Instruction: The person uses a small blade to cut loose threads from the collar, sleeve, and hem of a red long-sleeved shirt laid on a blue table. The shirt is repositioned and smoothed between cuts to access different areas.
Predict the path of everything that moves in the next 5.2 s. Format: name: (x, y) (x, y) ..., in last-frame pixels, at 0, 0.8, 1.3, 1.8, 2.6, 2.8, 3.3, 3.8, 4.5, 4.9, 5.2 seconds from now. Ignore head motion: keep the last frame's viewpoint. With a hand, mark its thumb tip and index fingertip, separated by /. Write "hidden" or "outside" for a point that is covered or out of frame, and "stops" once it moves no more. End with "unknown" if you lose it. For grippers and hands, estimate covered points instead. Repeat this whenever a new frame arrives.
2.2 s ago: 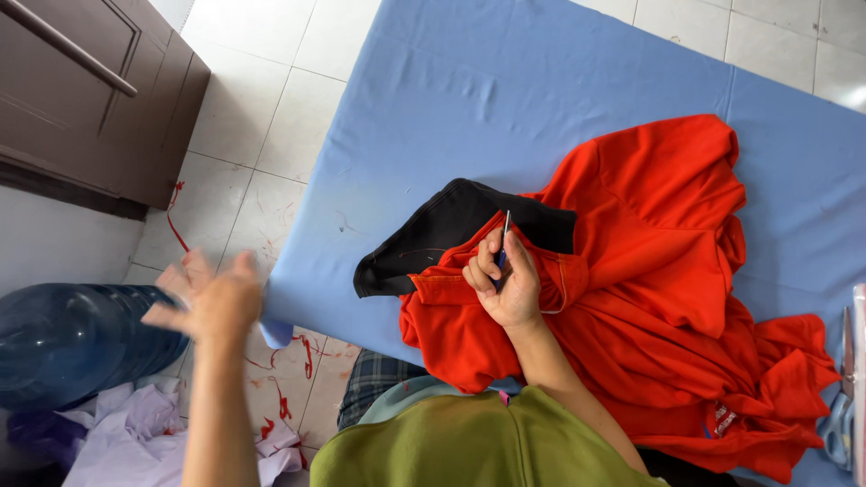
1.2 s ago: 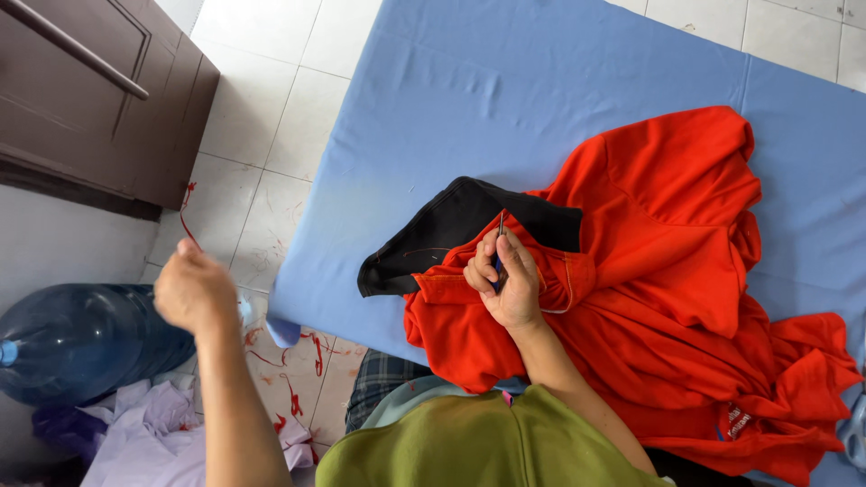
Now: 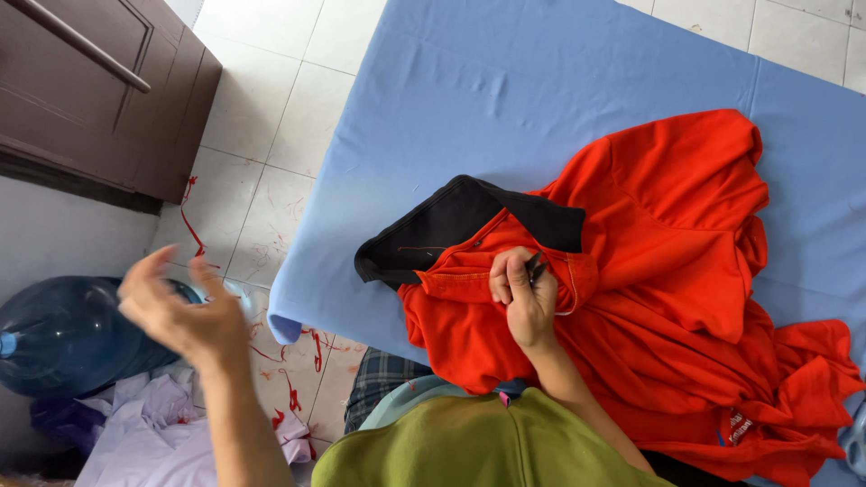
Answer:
red long-sleeved shirt with black collar: (643, 288) (649, 284) (654, 285) (655, 283) (666, 281) (665, 282) (681, 276) stops
small dark thread snips: (533, 269) (516, 330) (528, 368) (542, 376) (609, 321) (598, 326) (581, 311) (561, 290) (559, 297) (558, 287) (561, 286)
left hand: (187, 256)/(171, 252) (435, 254)/(435, 261) (431, 256)/(436, 267) (313, 255)/(331, 271) (550, 303)/(545, 252) (558, 275)/(550, 271) (547, 260)/(545, 265) (549, 260)/(545, 262) (551, 261)/(546, 265) (553, 265)/(546, 266) (555, 269)/(548, 269)
right hand: (515, 261)/(496, 278) (498, 299)/(500, 299) (507, 329)/(511, 328) (513, 346)/(517, 346) (575, 306)/(586, 288) (568, 310)/(581, 294) (553, 295)/(554, 291) (552, 292)/(566, 295) (551, 302)/(565, 307) (549, 292)/(562, 293) (552, 290)/(565, 293)

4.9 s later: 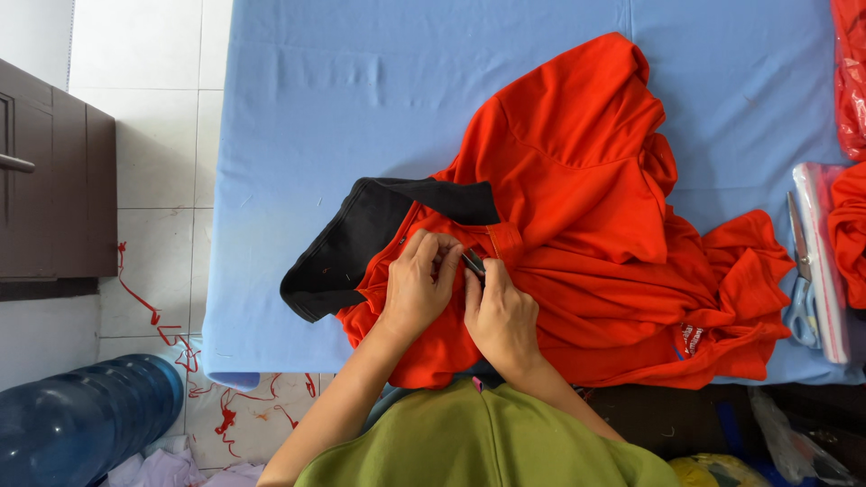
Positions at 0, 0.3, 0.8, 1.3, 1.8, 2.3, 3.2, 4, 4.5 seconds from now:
small dark thread snips: (475, 265) (478, 263) (523, 274) (545, 267) (550, 257) (568, 254) (569, 262) (576, 264) (576, 260)
left hand: (460, 246)/(454, 249) (463, 249)/(457, 251) (365, 247)/(391, 254) (104, 378)/(58, 378) (424, 327)/(426, 322) (391, 317)/(399, 310) (317, 266)/(316, 273) (318, 259)/(321, 266) (113, 371)/(106, 367)
right hand: (468, 272)/(481, 270) (471, 269)/(483, 268) (504, 270)/(504, 275) (517, 258)/(520, 269) (533, 248)/(538, 265) (552, 251)/(566, 265) (549, 258)/(546, 258) (557, 257)/(553, 264) (523, 262)/(536, 255)

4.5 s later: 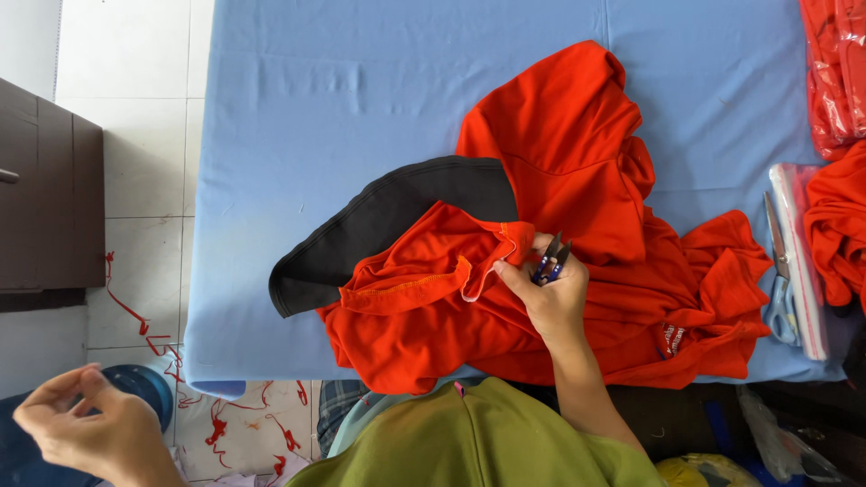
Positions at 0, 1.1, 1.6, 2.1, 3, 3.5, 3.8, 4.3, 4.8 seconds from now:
red long-sleeved shirt with black collar: (541, 227) (459, 281) (383, 264) (450, 180) (443, 204) (436, 208) (433, 204) (429, 212) (424, 216)
small dark thread snips: (551, 261) (558, 209) (643, 153) (831, 159) (670, 272) (575, 281) (569, 267) (632, 428) (618, 344)
right hand: (499, 264)/(512, 257) (537, 209)/(541, 207) (606, 157)/(628, 141) (814, 133)/(782, 155) (614, 251)/(635, 248) (536, 268)/(546, 253) (532, 260)/(536, 257) (601, 457)/(630, 460) (586, 344)/(593, 366)

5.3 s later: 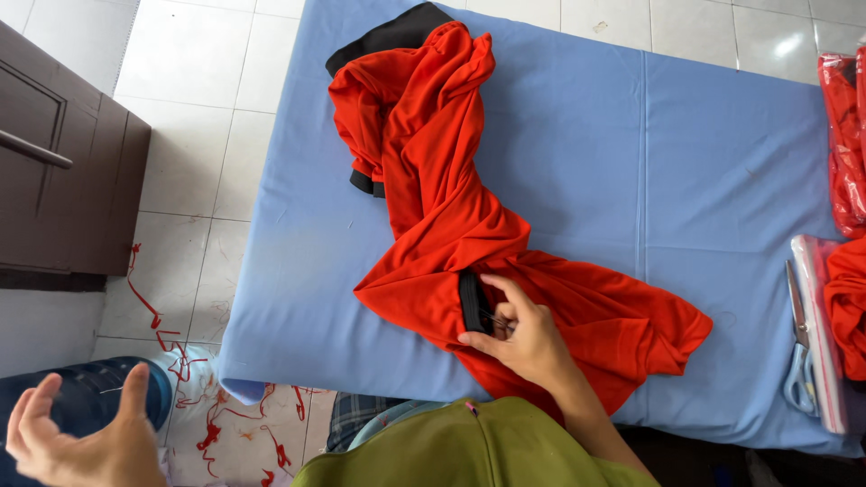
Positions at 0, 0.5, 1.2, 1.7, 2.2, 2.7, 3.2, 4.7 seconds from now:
red long-sleeved shirt with black collar: (467, 243) (470, 243) (469, 223) (462, 221) (460, 221) (462, 220) (470, 217) (555, 156)
small dark thread snips: (501, 322) (522, 334) (841, 280) (583, 261) (545, 271) (545, 275) (555, 281) outside
left hand: (140, 367)/(58, 378) (448, 332)/(442, 303) (364, 166)/(357, 162) (269, 198)/(274, 231) (342, 217)/(310, 201) (334, 188)/(321, 180) (415, 273)/(413, 270) outside
right hand: (462, 338)/(480, 282) (477, 344)/(493, 337) outside/(855, 246) (553, 244)/(561, 232) (519, 261)/(529, 265) (523, 263)/(529, 267) (528, 267)/(534, 266) outside

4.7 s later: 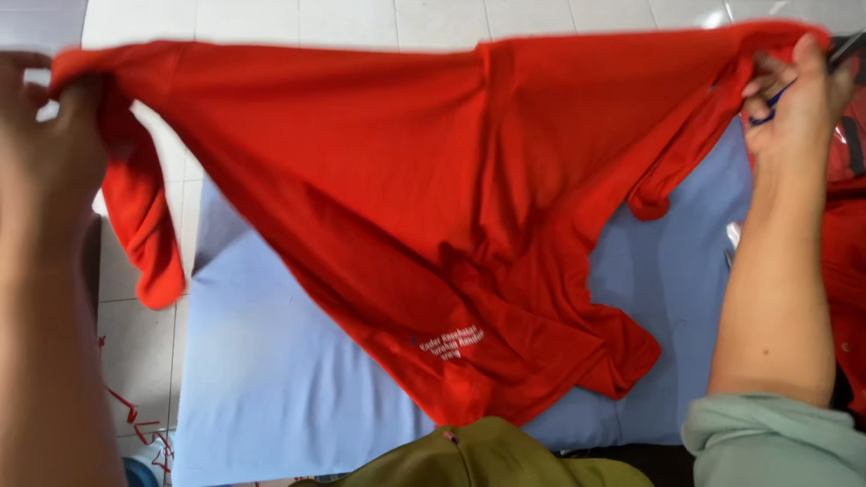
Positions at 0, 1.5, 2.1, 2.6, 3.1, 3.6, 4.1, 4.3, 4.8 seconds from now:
red long-sleeved shirt with black collar: (467, 203) (471, 199) (452, 216) (448, 230) (455, 226) (454, 223) (441, 269) (437, 274) (422, 278)
small dark thread snips: (805, 81) (680, 211) (638, 294) (646, 307) (692, 316) (644, 313) (716, 326) (706, 339) (342, 430)
left hand: (85, 75)/(61, 70) (294, 260)/(287, 268) (299, 333)/(297, 335) (378, 394)/(368, 372) (325, 421)/(327, 420) (223, 458)/(189, 457) (280, 423)/(280, 421) (246, 458)/(255, 442) (288, 440)/(276, 430)
right hand: (805, 43)/(814, 44) (655, 196)/(653, 201) (610, 292)/(630, 296) (623, 296)/(639, 311) (677, 301)/(663, 307) (615, 305)/(641, 320) (662, 312)/(689, 322) (664, 331)/(692, 324) (313, 445)/(305, 421)

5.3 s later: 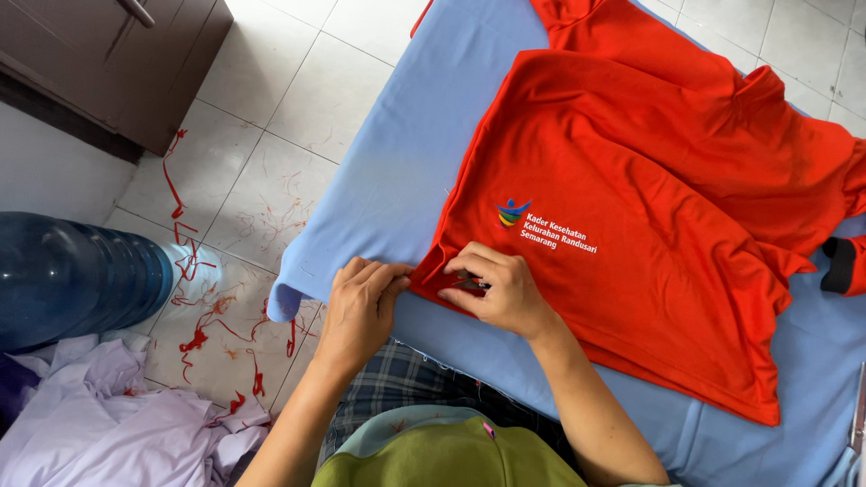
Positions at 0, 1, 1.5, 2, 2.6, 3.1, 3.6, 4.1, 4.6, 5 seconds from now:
red long-sleeved shirt with black collar: (643, 210) (658, 216) (662, 224) (666, 229) (666, 229) (667, 227) (667, 226) (663, 222) (661, 226) (662, 233)
small dark thread snips: (470, 281) (507, 260) (510, 259) (485, 263) (473, 259) (470, 256) (479, 262) (518, 241) (511, 250) (469, 287)
left hand: (410, 277)/(411, 278) (466, 256)/(461, 236) (449, 239)/(451, 239) (453, 242)/(454, 247) (450, 244)/(451, 249) (451, 248)/(452, 252) (450, 247)/(453, 251) (356, 253)/(383, 275) (445, 294)/(441, 284) (423, 301)/(422, 304)
right hand: (440, 288)/(446, 276) (465, 279)/(471, 260) (475, 258)/(486, 250) (465, 262)/(472, 263) (465, 262)/(476, 264) (467, 260)/(476, 267) (468, 259)/(472, 267) (492, 241)/(498, 253) (484, 245)/(492, 249) (448, 290)/(447, 273)

